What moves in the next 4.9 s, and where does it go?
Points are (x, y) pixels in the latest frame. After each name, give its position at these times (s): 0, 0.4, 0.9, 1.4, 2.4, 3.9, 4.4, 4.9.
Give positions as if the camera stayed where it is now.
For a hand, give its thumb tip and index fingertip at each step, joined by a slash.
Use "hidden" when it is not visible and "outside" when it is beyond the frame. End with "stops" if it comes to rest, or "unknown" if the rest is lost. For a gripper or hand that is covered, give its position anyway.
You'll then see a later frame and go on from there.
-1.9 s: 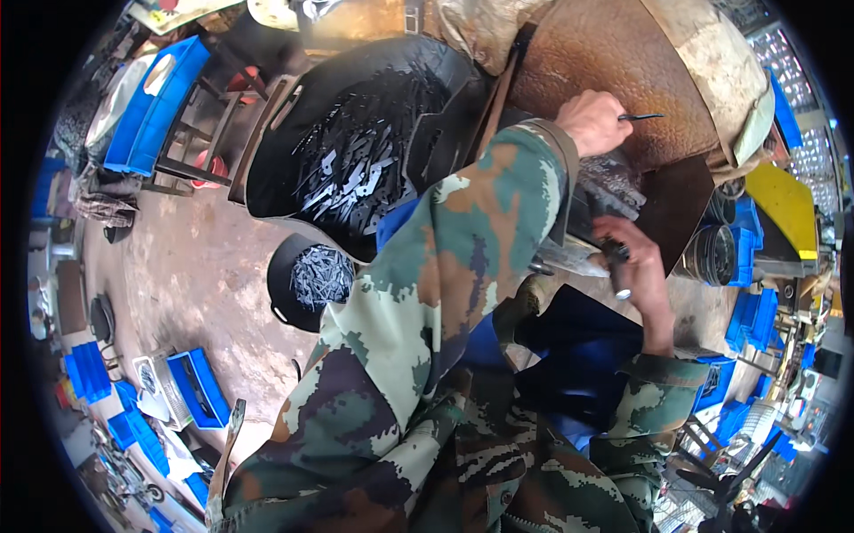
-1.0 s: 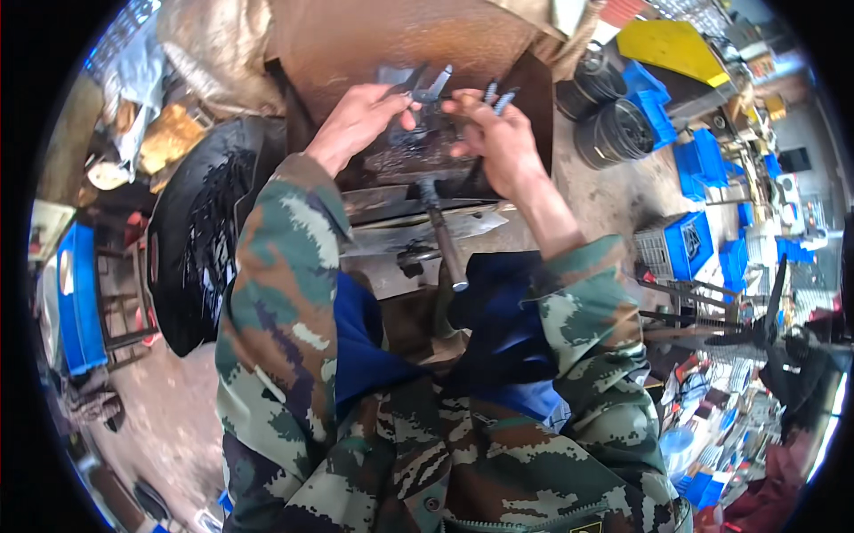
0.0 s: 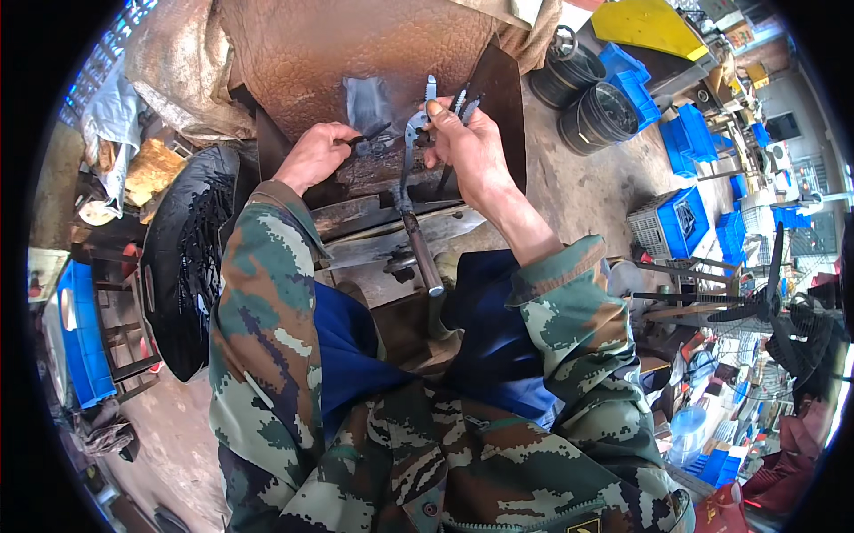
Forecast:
metal grinding jig with lever handle: (403, 203) (403, 203) (403, 203) (400, 197) (385, 83) (379, 87) (383, 84) (389, 85)
bunch of steel scissor blades: (459, 124) (472, 128) (482, 133) (459, 102) (418, 55) (420, 51) (421, 49) (428, 47)
steel scissor blade: (414, 128) (430, 118) hidden hidden hidden hidden hidden hidden
steel scissor blade: (366, 137) (374, 140) (362, 135) (363, 138) hidden (324, 85) stops
left hand: (346, 151)/(358, 140) (354, 146)/(363, 137) (332, 129)/(334, 129) (333, 132)/(328, 132) (324, 83)/(325, 83) (205, 212)/(195, 212) (183, 217)/(179, 209) (159, 233)/(154, 217)
right hand: (434, 106)/(425, 111) (460, 98)/(449, 104) (455, 120)/(455, 138) (446, 245)/(414, 232) (384, 34)/(395, 40) (378, 33)/(389, 38) (380, 32)/(396, 36) (387, 35)/(399, 34)

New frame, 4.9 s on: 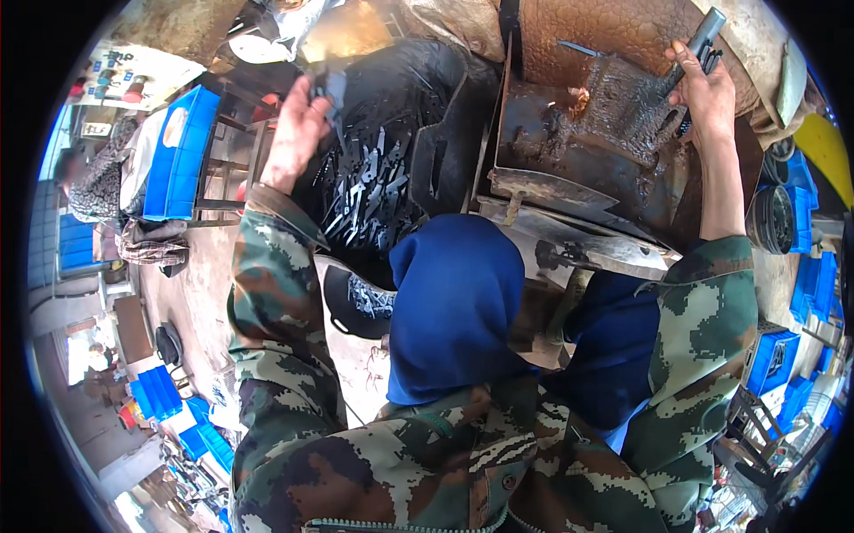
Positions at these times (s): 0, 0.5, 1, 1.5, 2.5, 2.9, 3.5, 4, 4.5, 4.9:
metal grinding jig with lever handle: (655, 96) (657, 94) (651, 98) (652, 98) (664, 79) (675, 80) (669, 84) (663, 87) (668, 175) (629, 211)
bunch of steel scissor blades: (701, 84) (696, 80) (695, 82) (696, 80) (707, 70) (718, 65) (715, 67) (697, 79) (698, 199) (705, 192)
steel scissor blade: hidden hidden hidden hidden (678, 59) (693, 72) (691, 77) (673, 59) (634, 53) (615, 104)
left hand: (327, 99)/(326, 81) (380, 160)/(371, 133) (358, 154)/(365, 135) (349, 106)/(357, 82) (664, 80)/(661, 69) (680, 86)/(671, 79) (675, 86)/(666, 81) (664, 72)/(656, 69) (634, 70)/(620, 69) (606, 110)/(589, 110)
right hand: (672, 47)/(676, 51) (672, 45)/(676, 48) (675, 41)/(676, 47) (673, 40)/(675, 47) (690, 50)/(683, 46) (687, 47)/(686, 48) (678, 42)/(680, 47) (673, 43)/(676, 47) (656, 210)/(658, 185) (635, 268)/(618, 243)

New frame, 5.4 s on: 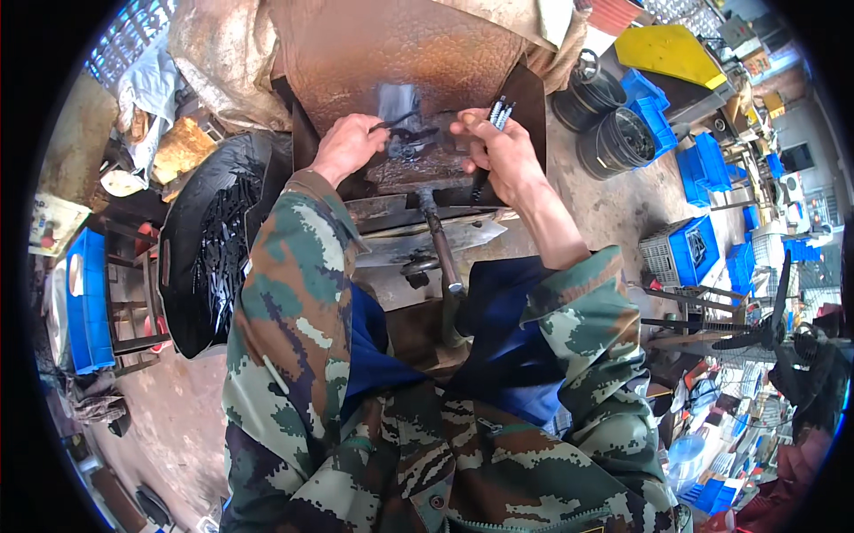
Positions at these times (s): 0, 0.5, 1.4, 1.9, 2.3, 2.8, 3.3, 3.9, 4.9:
metal grinding jig with lever handle: (426, 197) (426, 197) (426, 197) (426, 197) (427, 197) (440, 144) (421, 87) stops
bunch of steel scissor blades: (492, 135) (470, 118) (502, 136) (524, 145) (502, 147) (473, 151) (453, 64) stops
steel scissor blade: (414, 136) (428, 106) (467, 118) hidden hidden hidden hidden hidden hidden
steel scissor blade: (388, 124) (395, 118) (401, 149) (398, 147) (394, 140) (402, 91) (381, 89) (358, 88) (358, 88)
left hand: (382, 132)/(381, 131) (410, 108)/(419, 118) (379, 155)/(394, 144) (372, 149)/(371, 144) (370, 138)/(364, 137) (395, 102)/(384, 93) (383, 101)/(374, 95) (233, 175)/(239, 163) (248, 190)/(261, 174)
right hand: (467, 119)/(462, 120) (449, 98)/(447, 95) (496, 102)/(486, 102) (502, 118)/(502, 131) (461, 244)/(433, 227) (437, 167)/(439, 151) (422, 45)/(425, 45) (420, 43)/(420, 43) (420, 41)/(422, 39)

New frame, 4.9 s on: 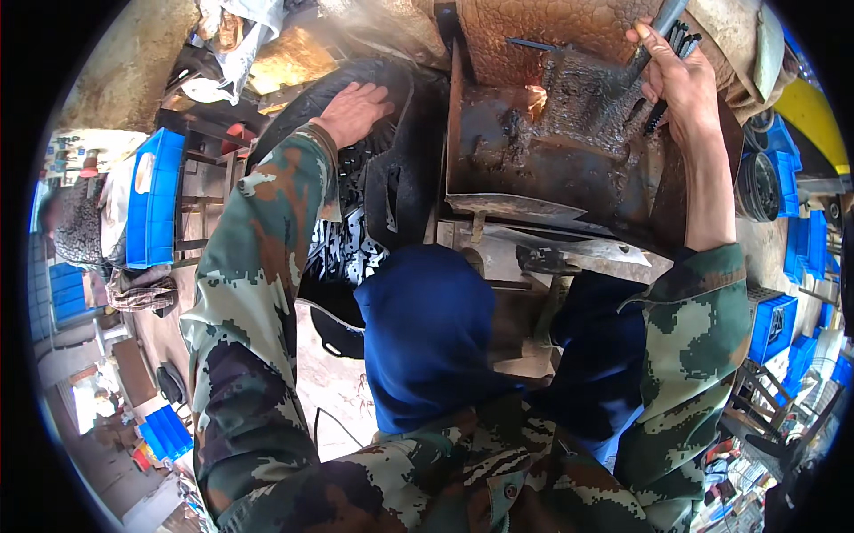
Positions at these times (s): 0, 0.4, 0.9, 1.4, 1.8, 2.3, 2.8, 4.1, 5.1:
steel scissor blade: hidden hidden hidden hidden hidden hidden hidden (322, 225) (542, 56)
handful of dark blade blanks: hidden (362, 134) (331, 144) (287, 170) (309, 206) (321, 207) hidden hidden hidden
left hand: (370, 120)/(390, 106) (348, 132)/(363, 116) (310, 154)/(314, 131) (293, 202)/(297, 203) (315, 228)/(312, 219) (327, 236)/(311, 220) (318, 242)/(302, 222) (329, 232)/(320, 223) (525, 82)/(535, 66)

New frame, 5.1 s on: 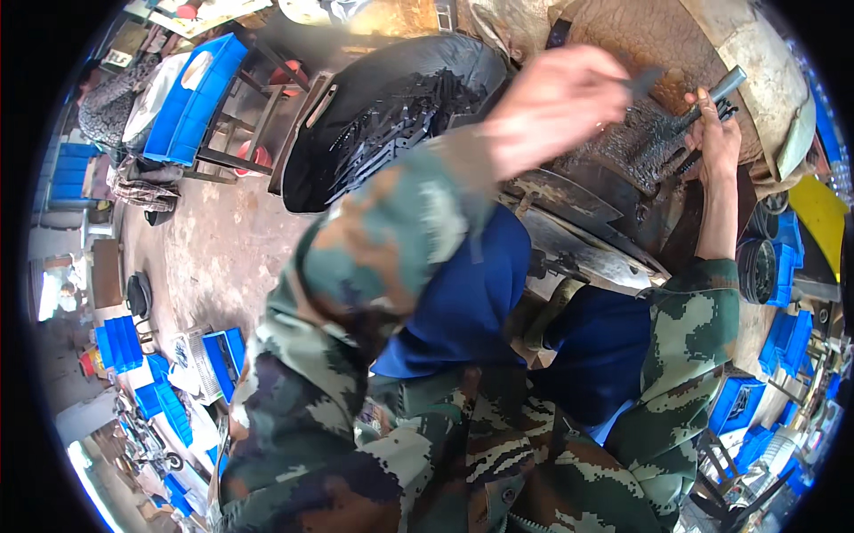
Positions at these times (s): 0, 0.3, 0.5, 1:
metal grinding jig with lever handle: (671, 131) (668, 144) (669, 137) (674, 150)
steel scissor blade: (638, 84) (706, 92) (684, 92) (681, 86)
left hand: (622, 96)/(629, 89) (706, 103)/(706, 97) (683, 103)/(674, 98) (680, 100)/(665, 94)
right hand: (704, 97)/(697, 98) (709, 98)/(700, 101) (702, 91)/(693, 104) (705, 114)/(692, 118)

